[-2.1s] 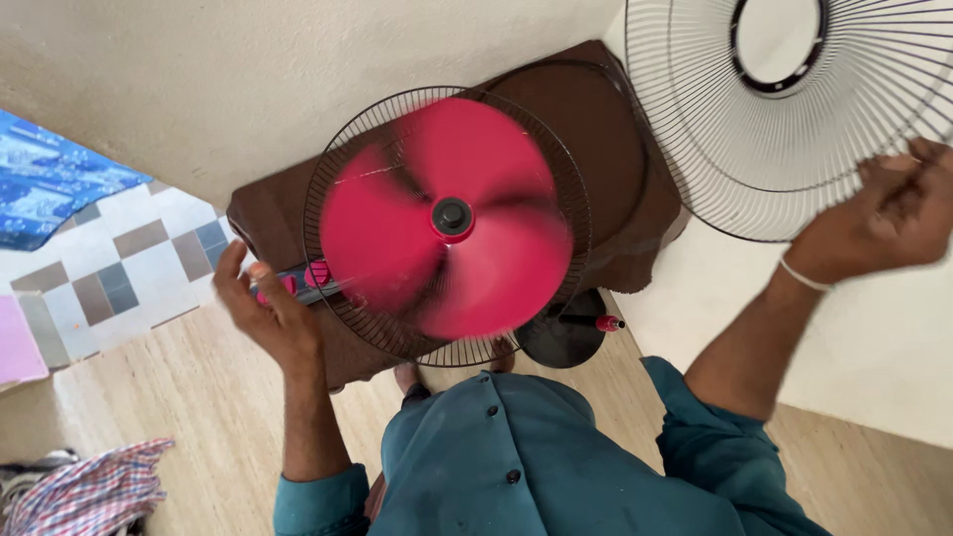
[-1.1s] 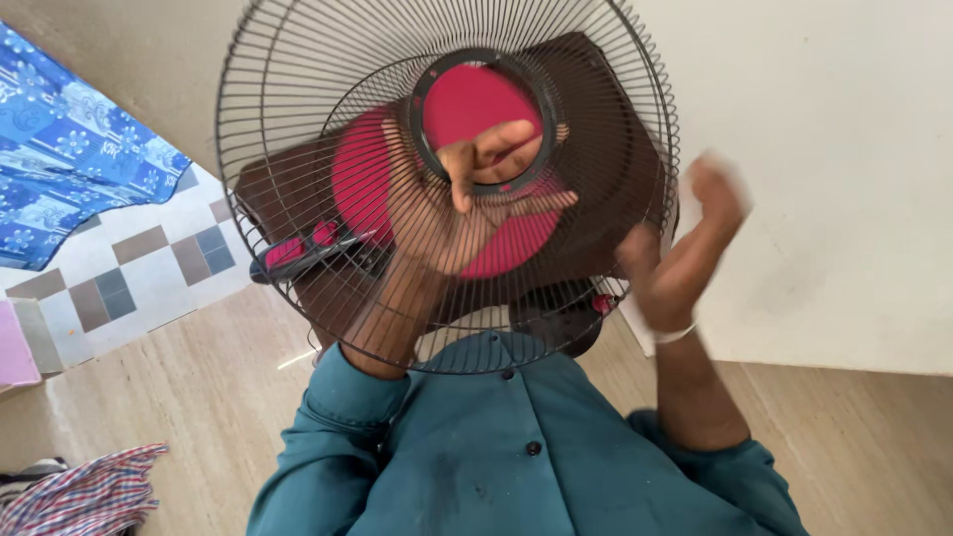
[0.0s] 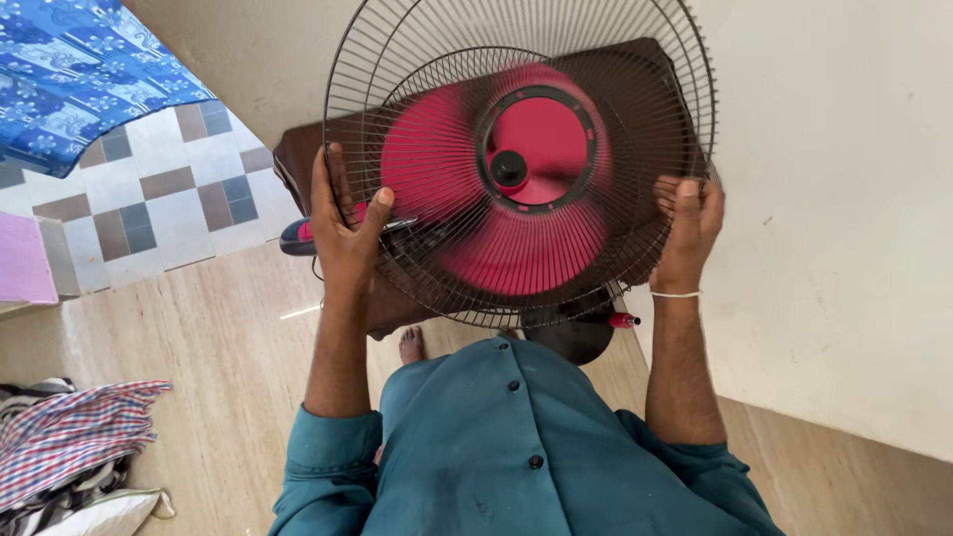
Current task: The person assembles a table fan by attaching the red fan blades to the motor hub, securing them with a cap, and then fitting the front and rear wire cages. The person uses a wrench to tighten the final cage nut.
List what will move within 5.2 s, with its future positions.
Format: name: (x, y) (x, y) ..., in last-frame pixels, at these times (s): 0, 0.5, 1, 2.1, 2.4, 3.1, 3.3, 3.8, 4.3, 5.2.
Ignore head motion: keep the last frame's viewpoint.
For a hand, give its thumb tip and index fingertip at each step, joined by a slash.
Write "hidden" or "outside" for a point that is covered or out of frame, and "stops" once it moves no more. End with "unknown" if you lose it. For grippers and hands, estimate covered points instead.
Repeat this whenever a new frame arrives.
black wire front fan grille: (521, 137) (500, 162) (498, 177) stops
left hand: (387, 191)/(323, 145) (386, 199)/(328, 176) (392, 207)/(341, 190) (398, 210)/(346, 197) (398, 209)/(349, 197) (395, 203)/(347, 192) (395, 203)/(347, 194) (397, 204)/(350, 193) (397, 211)/(351, 192) (394, 217)/(349, 196)
right hand: (693, 184)/(680, 181) (633, 194)/(658, 181) (615, 198)/(632, 188) (608, 198)/(630, 192) (607, 200)/(625, 192) (604, 199)/(624, 191) (604, 198)/(624, 190) (605, 199)/(627, 190) (606, 204)/(622, 190) (609, 207)/(621, 193)

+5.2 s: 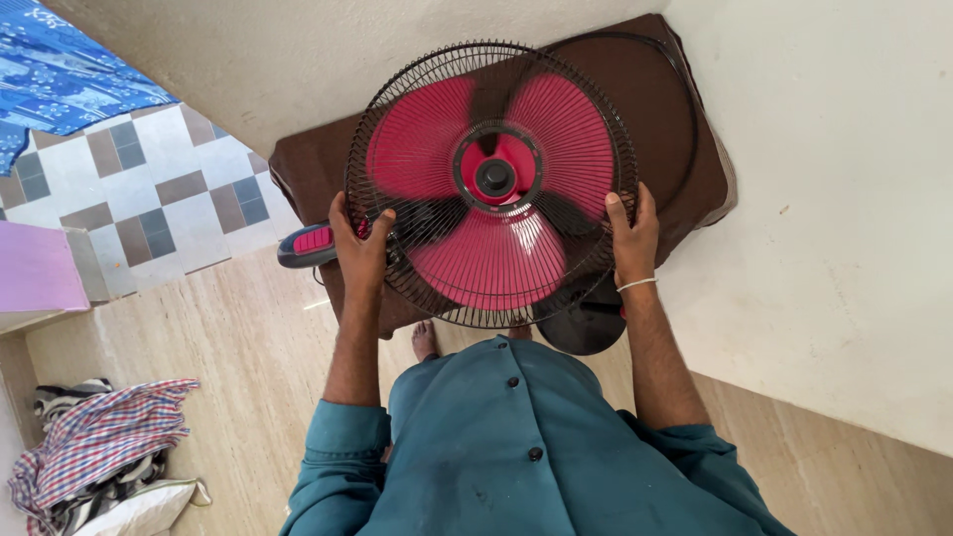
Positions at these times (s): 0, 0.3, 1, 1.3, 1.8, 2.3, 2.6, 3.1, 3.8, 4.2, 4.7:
black wire front fan grille: (493, 174) (493, 172) (494, 173) (503, 146) stops
black plastic grille rim ring: (603, 127) (603, 127) (603, 127) (603, 127) (603, 127) (707, 84) (729, 46) (885, 14) (689, 147) (303, 188) (287, 318)
left hand: (389, 212)/(344, 192) (388, 213)/(343, 192) (380, 213)/(335, 191) (373, 217)/(328, 195) (364, 220)/(330, 199) (364, 227)/(343, 211) (369, 240)/(351, 226) (345, 238)/(328, 225) (130, 247)/(174, 151) outside outside
right hand: (610, 195)/(624, 179) (614, 195)/(628, 179) (636, 191)/(652, 181) (679, 199)/(688, 203) (645, 213)/(645, 229) (760, 166)/(754, 170) (805, 125)/(796, 128) (935, 122)/(921, 122) (766, 166)/(812, 177) (535, 119)/(565, 113) (565, 121)/(614, 101)

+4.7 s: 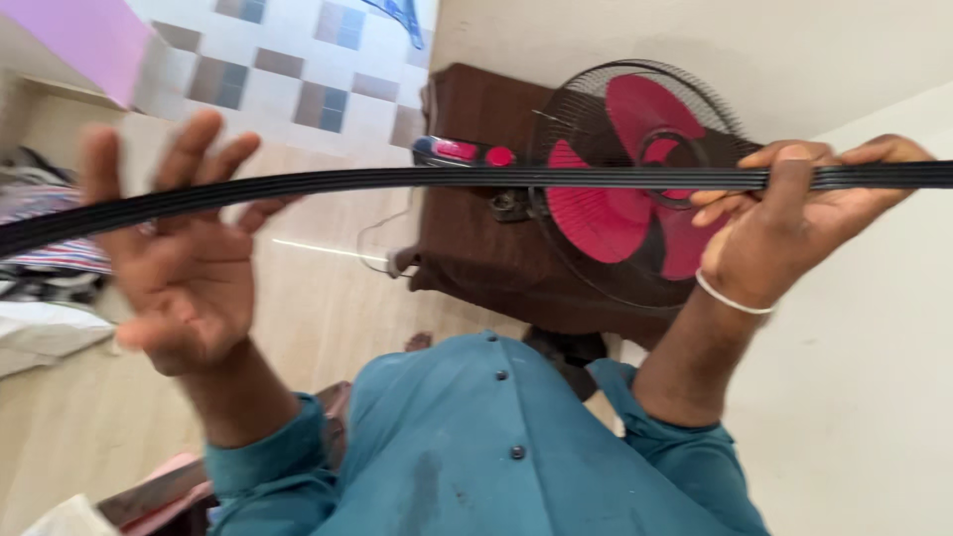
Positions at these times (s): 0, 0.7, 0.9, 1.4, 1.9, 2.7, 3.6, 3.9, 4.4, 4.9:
black plastic grille rim ring: (484, 179) (524, 98) (593, 73) (634, 314) (624, 268) (627, 181) (615, 179) (599, 171) (595, 172) (591, 190)
left hand: (128, 306)/(131, 146) (270, 79)/(273, 60) (351, 130)/(367, 132) (460, 46)/(484, 99) (496, 108)/(513, 97) (485, 92)/(498, 85) (505, 117)/(504, 104) (493, 120)/(493, 111) (485, 130)/(480, 118) (479, 145)/(473, 128)
right hand: (798, 146)/(850, 146) (767, 206)/(809, 182) (721, 249)/(742, 241) (782, 217)/(780, 213) (860, 220)/(867, 220) (772, 310)/(749, 269) (716, 261)/(743, 249) (713, 238)/(736, 221) (719, 231)/(732, 215) (711, 259)/(724, 245)

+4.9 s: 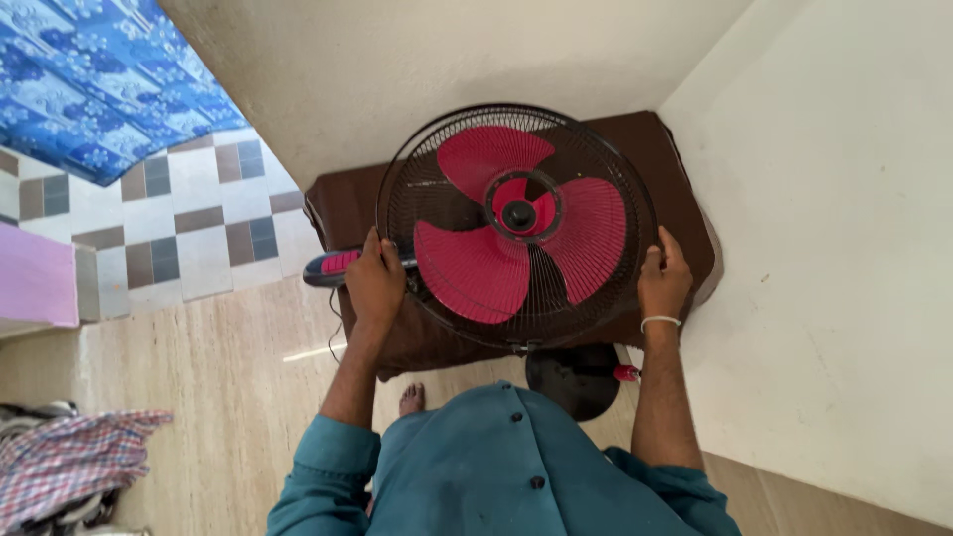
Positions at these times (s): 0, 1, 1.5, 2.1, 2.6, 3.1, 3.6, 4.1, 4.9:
right hand: (654, 251)/(661, 230) (640, 259)/(650, 239) (634, 265)/(646, 243) (632, 260)/(643, 237) (636, 264)/(644, 244) (634, 262)/(641, 243) (637, 262)/(640, 244) (634, 263)/(637, 248) (631, 270)/(636, 251)

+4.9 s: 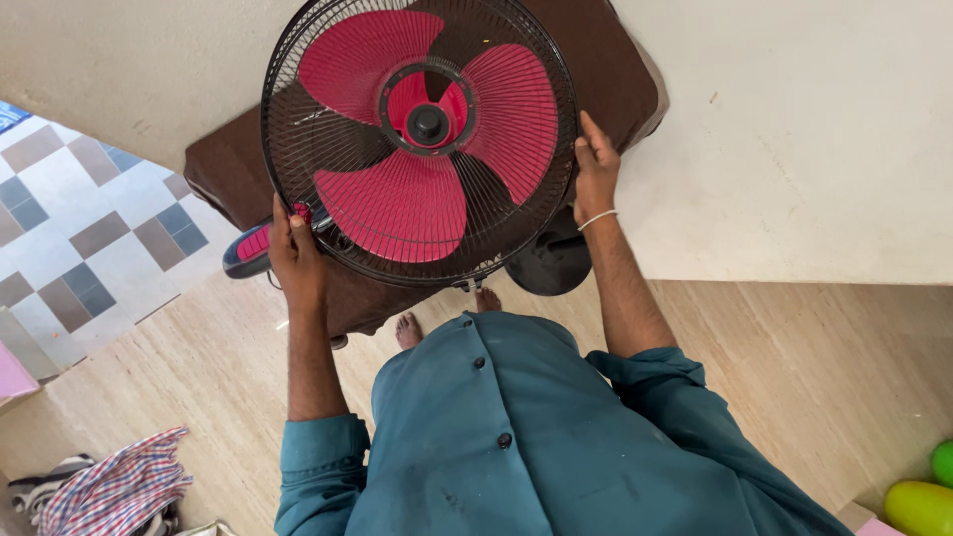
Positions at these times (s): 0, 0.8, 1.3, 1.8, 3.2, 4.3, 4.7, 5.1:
left hand: (295, 216)/(277, 189) (291, 213)/(277, 189) (260, 165)/(272, 151) (250, 83)/(268, 80) (269, 40)/(273, 30) (266, 64)/(266, 60) stops
right hand: (580, 139)/(580, 114) (580, 120)/(580, 92) (574, 116)/(573, 89) (562, 106)/(560, 85) (550, 100)/(554, 77) (536, 110)/(547, 105) (537, 110)/(546, 111) (538, 116)/(544, 122)

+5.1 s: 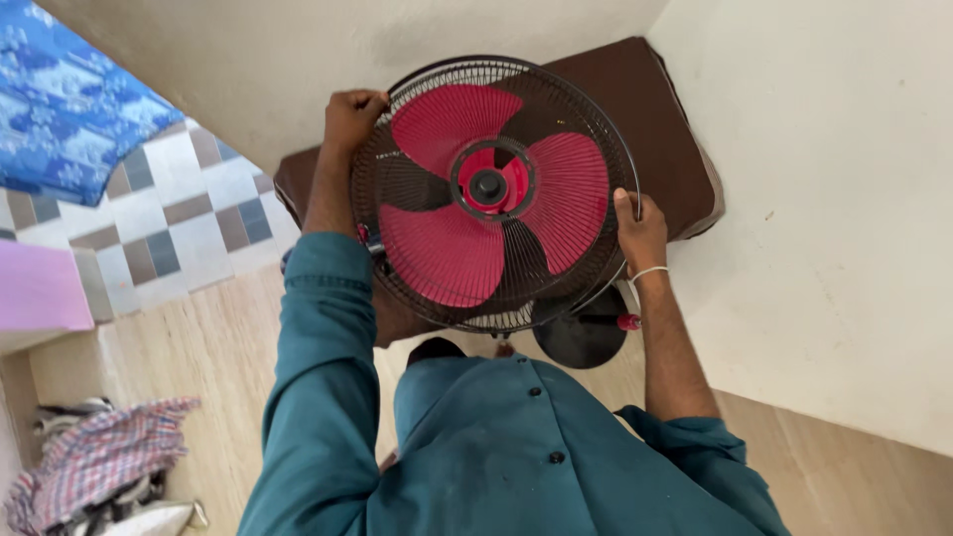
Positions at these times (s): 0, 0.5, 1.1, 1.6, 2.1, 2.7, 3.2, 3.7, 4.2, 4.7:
black plastic grille rim ring: (496, 194) (497, 197) (485, 210) (477, 208) (476, 214) (475, 215) (473, 209) (472, 205) (469, 197) (471, 188)
left hand: (384, 99)/(382, 101) (387, 99)/(382, 99) (381, 104)/(382, 103) (378, 108)/(381, 108) (384, 111)/(388, 116) (381, 115)/(385, 118) (361, 123)/(375, 129) (340, 161)/(351, 143) (328, 191)/(334, 173) (364, 236)/(339, 214)
right hand: (618, 194)/(619, 200) (642, 193)/(635, 193) (629, 195)/(636, 171) (624, 207)/(627, 185) (618, 195)/(615, 179) (617, 197)/(614, 183) (614, 207)/(613, 190) (614, 211)/(613, 194) stops

